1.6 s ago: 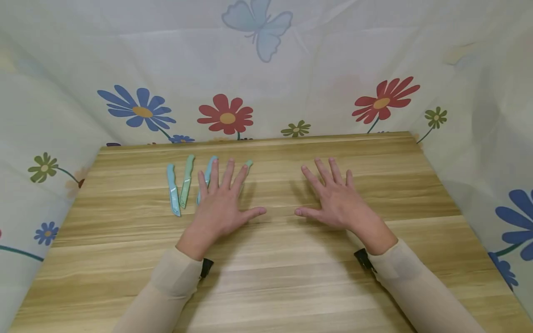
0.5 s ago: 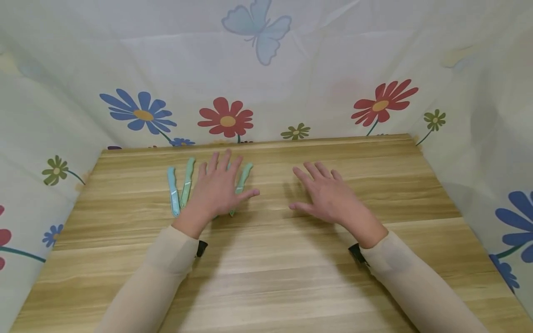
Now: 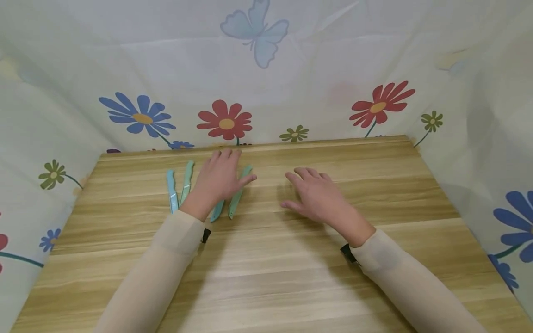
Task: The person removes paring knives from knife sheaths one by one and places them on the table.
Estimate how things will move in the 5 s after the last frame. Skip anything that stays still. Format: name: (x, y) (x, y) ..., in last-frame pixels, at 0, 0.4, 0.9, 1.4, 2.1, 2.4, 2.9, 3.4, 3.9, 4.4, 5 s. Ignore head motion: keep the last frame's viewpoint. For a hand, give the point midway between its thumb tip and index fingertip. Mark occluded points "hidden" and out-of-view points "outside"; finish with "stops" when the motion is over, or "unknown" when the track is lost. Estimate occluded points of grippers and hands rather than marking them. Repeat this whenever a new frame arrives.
green paring knife: (242, 188) (242, 188) (242, 188) (243, 187) (253, 184) (254, 184) (258, 183) (265, 181) (268, 173) (265, 173) (265, 179)
green knife sheath: (234, 205) (234, 205) (234, 205) (236, 204) (256, 199) (259, 199) (264, 195) (268, 191) (275, 184) (281, 183) (285, 183)
right hand: (279, 188) (277, 188) (271, 189) (267, 191) (260, 204) (260, 207) (265, 204) (269, 200) (277, 194) (281, 190) (286, 187)

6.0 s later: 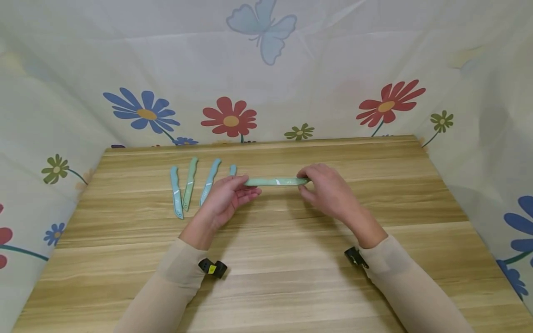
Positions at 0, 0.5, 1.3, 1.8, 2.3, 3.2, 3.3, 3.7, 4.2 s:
left hand: (246, 177) (246, 178) (255, 172) (265, 180) (266, 183) stops
right hand: (293, 183) (291, 183) (290, 183) (290, 182) (290, 183) (290, 184) (290, 184) (288, 182) (279, 183)

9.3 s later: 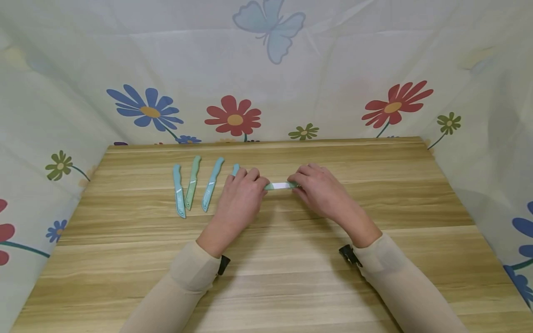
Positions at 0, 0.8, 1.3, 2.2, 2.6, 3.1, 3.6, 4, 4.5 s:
green paring knife: (273, 186) (271, 185) (270, 185) (268, 184) (268, 185) (273, 187) (285, 192) (300, 201) (317, 208)
green knife sheath: (292, 185) (294, 185) (295, 184) (298, 183) (301, 181) (317, 182) (331, 188) (336, 196) (340, 215)
left hand: (262, 188) (260, 188) (258, 187) (256, 186) (256, 186) (260, 188) (269, 196) (285, 208) (303, 216)
right hand: (286, 186) (287, 186) (289, 185) (291, 184) (294, 183) (308, 185) (321, 188) (323, 194) (323, 204)

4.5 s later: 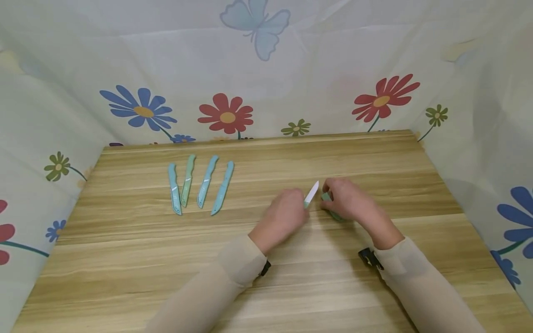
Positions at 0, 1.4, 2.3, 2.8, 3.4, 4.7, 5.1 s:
green paring knife: (307, 201) (318, 217) (312, 204) (310, 222) stops
blue sheathed paring knife: (223, 188) (223, 188) (223, 188) (223, 188) (223, 188) (223, 188) (218, 203)
left hand: (296, 210) (310, 209) (310, 205) (296, 197) (267, 188) (225, 166) (225, 165)
right hand: (316, 198) (316, 199) (316, 194) (308, 188) (296, 189) (277, 190) (275, 191)

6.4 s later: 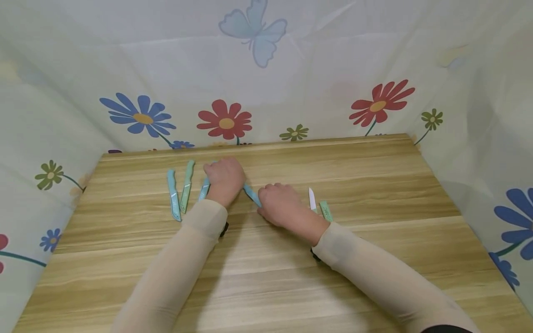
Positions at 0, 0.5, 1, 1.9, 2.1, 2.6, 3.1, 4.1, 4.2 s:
blue sheathed paring knife: (251, 192) (252, 195) (258, 190) (262, 182) (263, 181) (269, 177) stops
left hand: (229, 173) (229, 174) (236, 172) (239, 160) (238, 160) (240, 162) (241, 168) (242, 177) (243, 177)
right hand: (258, 206) (262, 204) (266, 199) (270, 193) (271, 191) (279, 184) (282, 180) (288, 181) (288, 181)

